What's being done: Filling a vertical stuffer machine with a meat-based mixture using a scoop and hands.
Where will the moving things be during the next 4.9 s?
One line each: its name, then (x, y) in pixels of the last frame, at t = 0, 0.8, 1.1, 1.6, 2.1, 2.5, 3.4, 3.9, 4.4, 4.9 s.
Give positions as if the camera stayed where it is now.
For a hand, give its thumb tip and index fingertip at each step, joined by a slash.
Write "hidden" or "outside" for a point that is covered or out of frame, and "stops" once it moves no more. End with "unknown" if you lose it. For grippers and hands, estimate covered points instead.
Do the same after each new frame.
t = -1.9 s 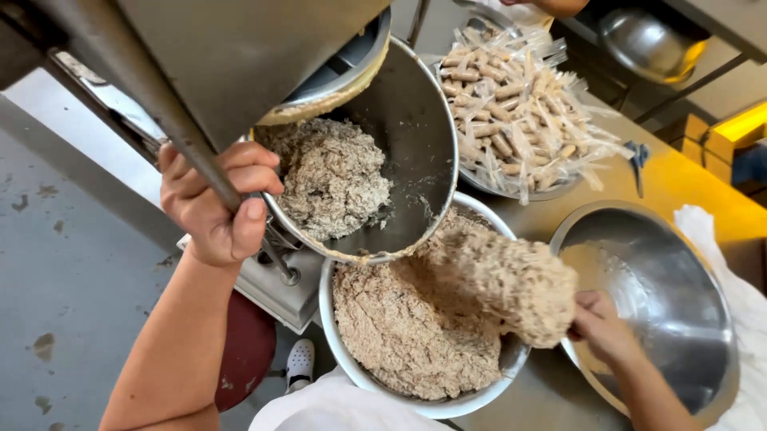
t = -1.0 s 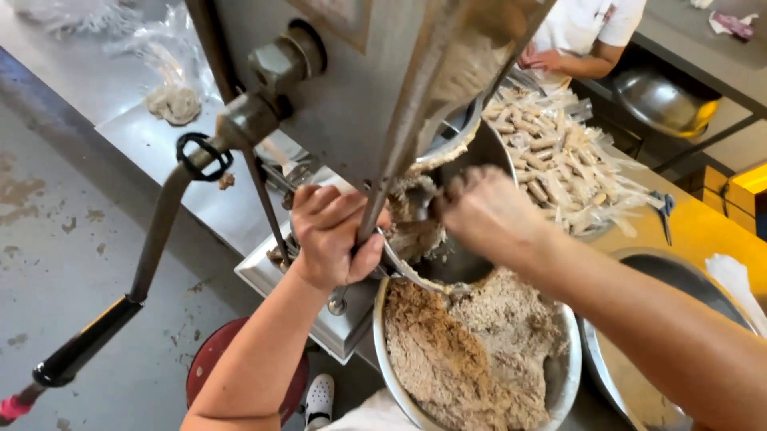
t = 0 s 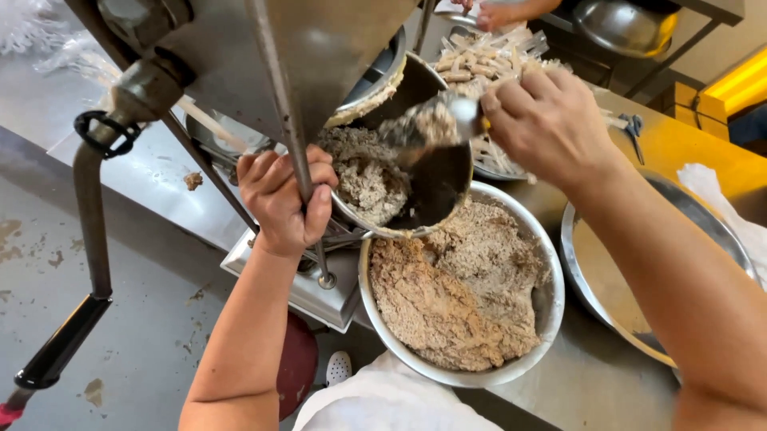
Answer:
metal scoop with yellow handle: (434, 125) (568, 108) (565, 312) (525, 345) (473, 334) (468, 325) (451, 211) (435, 103) (541, 225) (489, 190)
left hand: (319, 186)/(335, 189) (320, 184)/(334, 188) (318, 187)/(329, 193) (318, 190)/(328, 189) (320, 192)/(325, 198) (316, 194)/(322, 198) (329, 197)/(332, 185) (328, 203)/(332, 187) (325, 185)/(329, 187) (318, 183)/(322, 194)
right hand: (488, 126)/(492, 104) (615, 148)/(627, 135) (604, 330)/(639, 344) (539, 348)/(550, 364) (468, 327)/(477, 339) (466, 324)/(477, 337) (401, 138)/(428, 130) (488, 93)/(494, 87) (571, 240)/(588, 239) (513, 199)/(526, 198)

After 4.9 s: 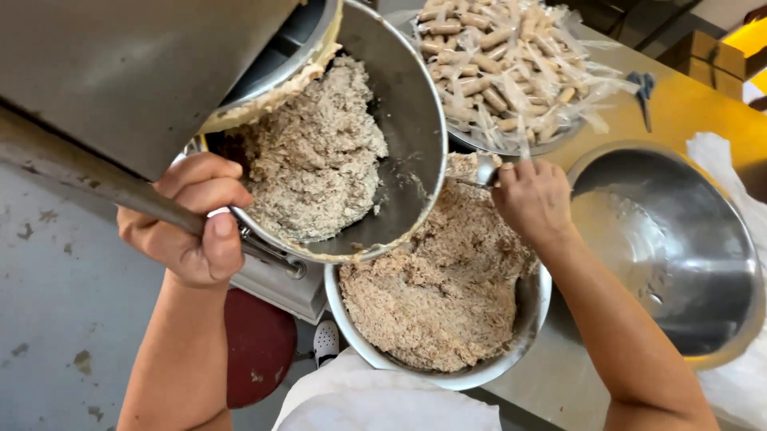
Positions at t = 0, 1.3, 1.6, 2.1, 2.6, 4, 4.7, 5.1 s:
metal scoop with yellow handle: (471, 170) (478, 224) (470, 235) (454, 260) (464, 281) (630, 123) hidden hidden
left hand: (217, 208)/(239, 209) (212, 211)/(239, 200) (215, 213)/(239, 193) (213, 215)/(240, 203) (219, 208)/(251, 202) stops
right hand: (497, 182)/(512, 180) (503, 227)/(510, 226) (484, 241)/(495, 243) (461, 267)/(467, 273) (491, 289)/(489, 292) (690, 169)/(693, 186) (409, 208)/(425, 198) (405, 245)/(405, 226)

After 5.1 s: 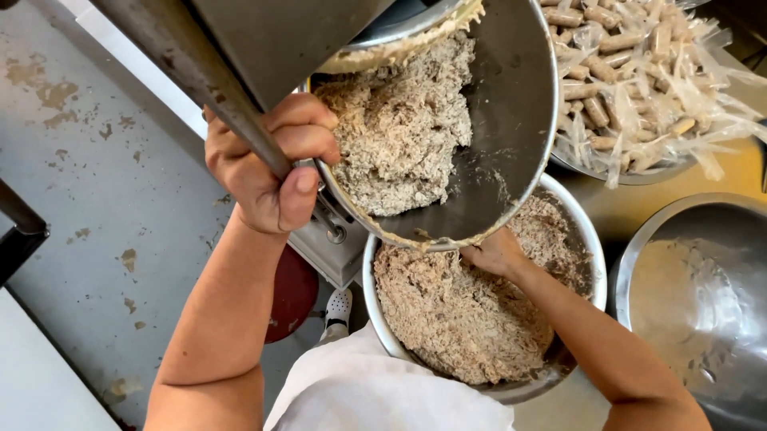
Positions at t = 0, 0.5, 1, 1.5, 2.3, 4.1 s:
metal scoop with yellow handle: hidden (442, 270) (647, 281) (427, 86) (417, 99) (714, 197)
left hand: (306, 163)/(331, 160) (307, 163)/(335, 159) (309, 168)/(338, 154) (316, 181)/(335, 161) (299, 171)/(333, 163) (298, 163)/(328, 162)
right hand: (452, 238)/(456, 218) (465, 262)/(485, 276) (710, 322)/(712, 337) (456, 105)/(468, 104) (477, 97)/(469, 94) outside

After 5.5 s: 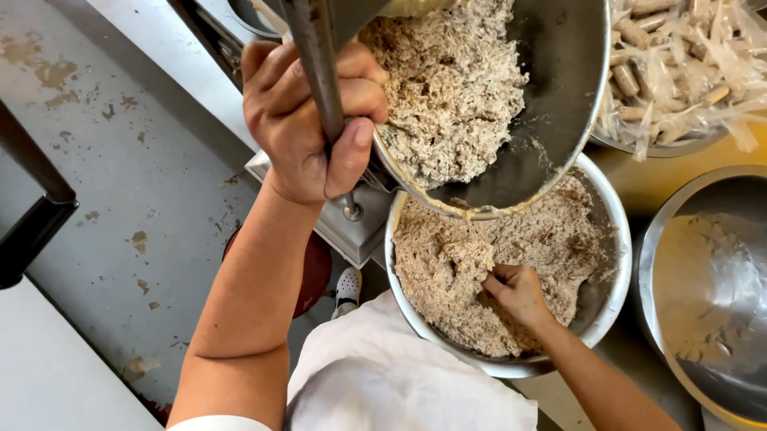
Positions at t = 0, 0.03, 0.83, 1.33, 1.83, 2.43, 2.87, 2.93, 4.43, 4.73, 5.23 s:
metal scoop with yellow handle: (477, 278) (477, 277) (725, 160) (511, 25) (745, 152) (497, 253) (479, 261) (478, 261) outside (584, 127) (533, 10)
left hand: (363, 123)/(387, 110) (361, 124)/(386, 110) (351, 116)/(374, 121) (354, 123)/(372, 123) (360, 111)/(379, 118) (357, 108)/(383, 113) (365, 107)/(377, 121) (365, 109)/(380, 116) (349, 116)/(374, 123) (357, 111)/(380, 119) (358, 114)/(380, 116)
right hand: (488, 282)/(499, 300) (489, 280)/(503, 298) outside (597, 36)/outside outside (499, 257)/(506, 262) (482, 267)/(491, 283) (482, 267)/(493, 283) outside (685, 129)/(753, 74) (619, 27)/outside

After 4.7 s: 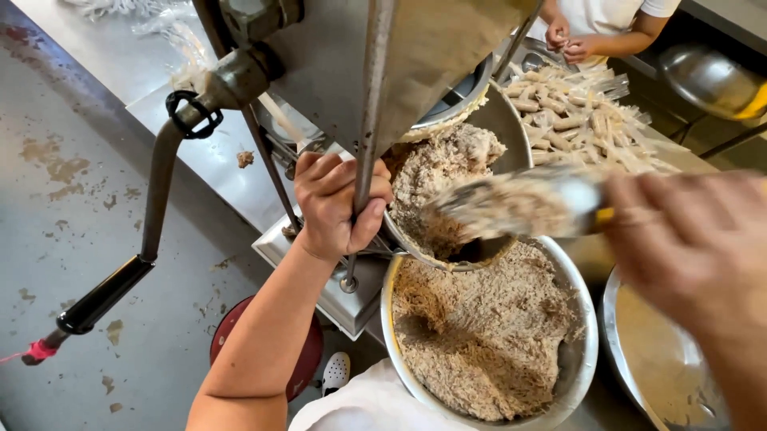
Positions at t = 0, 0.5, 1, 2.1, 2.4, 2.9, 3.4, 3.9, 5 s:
metal scoop with yellow handle: (521, 206) (480, 135) (536, 330) (450, 356) (445, 339) (561, 316) (460, 171) (604, 127) (461, 200)
right hand: (582, 206)/(607, 174) (534, 146)/(538, 119) (589, 351)/(602, 360) (471, 367)/(477, 386) (469, 344)/(478, 361) (604, 350)/(595, 361) (471, 195)/(492, 204) (727, 133)/(710, 126) (512, 219)/(508, 191)

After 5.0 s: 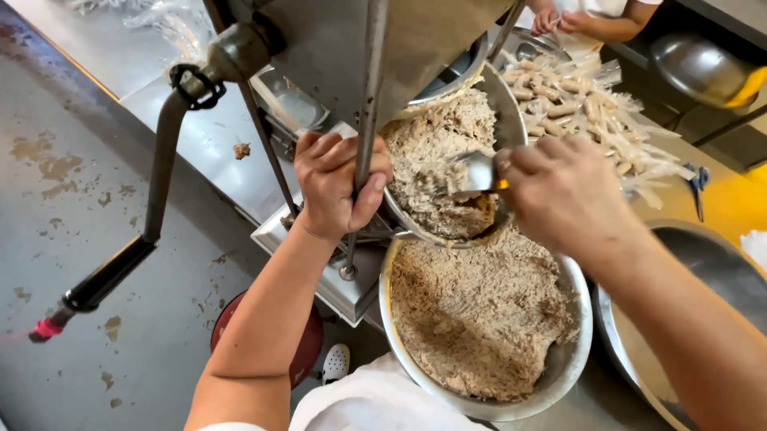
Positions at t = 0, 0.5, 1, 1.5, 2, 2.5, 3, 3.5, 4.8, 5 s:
metal scoop with yellow handle: (461, 175) (556, 271) (519, 287) (487, 301) (460, 312) (445, 318) (648, 228) (506, 102) (585, 145) (490, 149)
right hand: (511, 191)/(507, 164) (596, 283)/(613, 280) (516, 221)/(527, 231) (476, 288)/(488, 289) (464, 321)/(465, 324) (479, 340)/(494, 354) (691, 280)/(693, 272) (556, 90)/(558, 61) (670, 150)/(676, 113) (528, 157)/(543, 122)

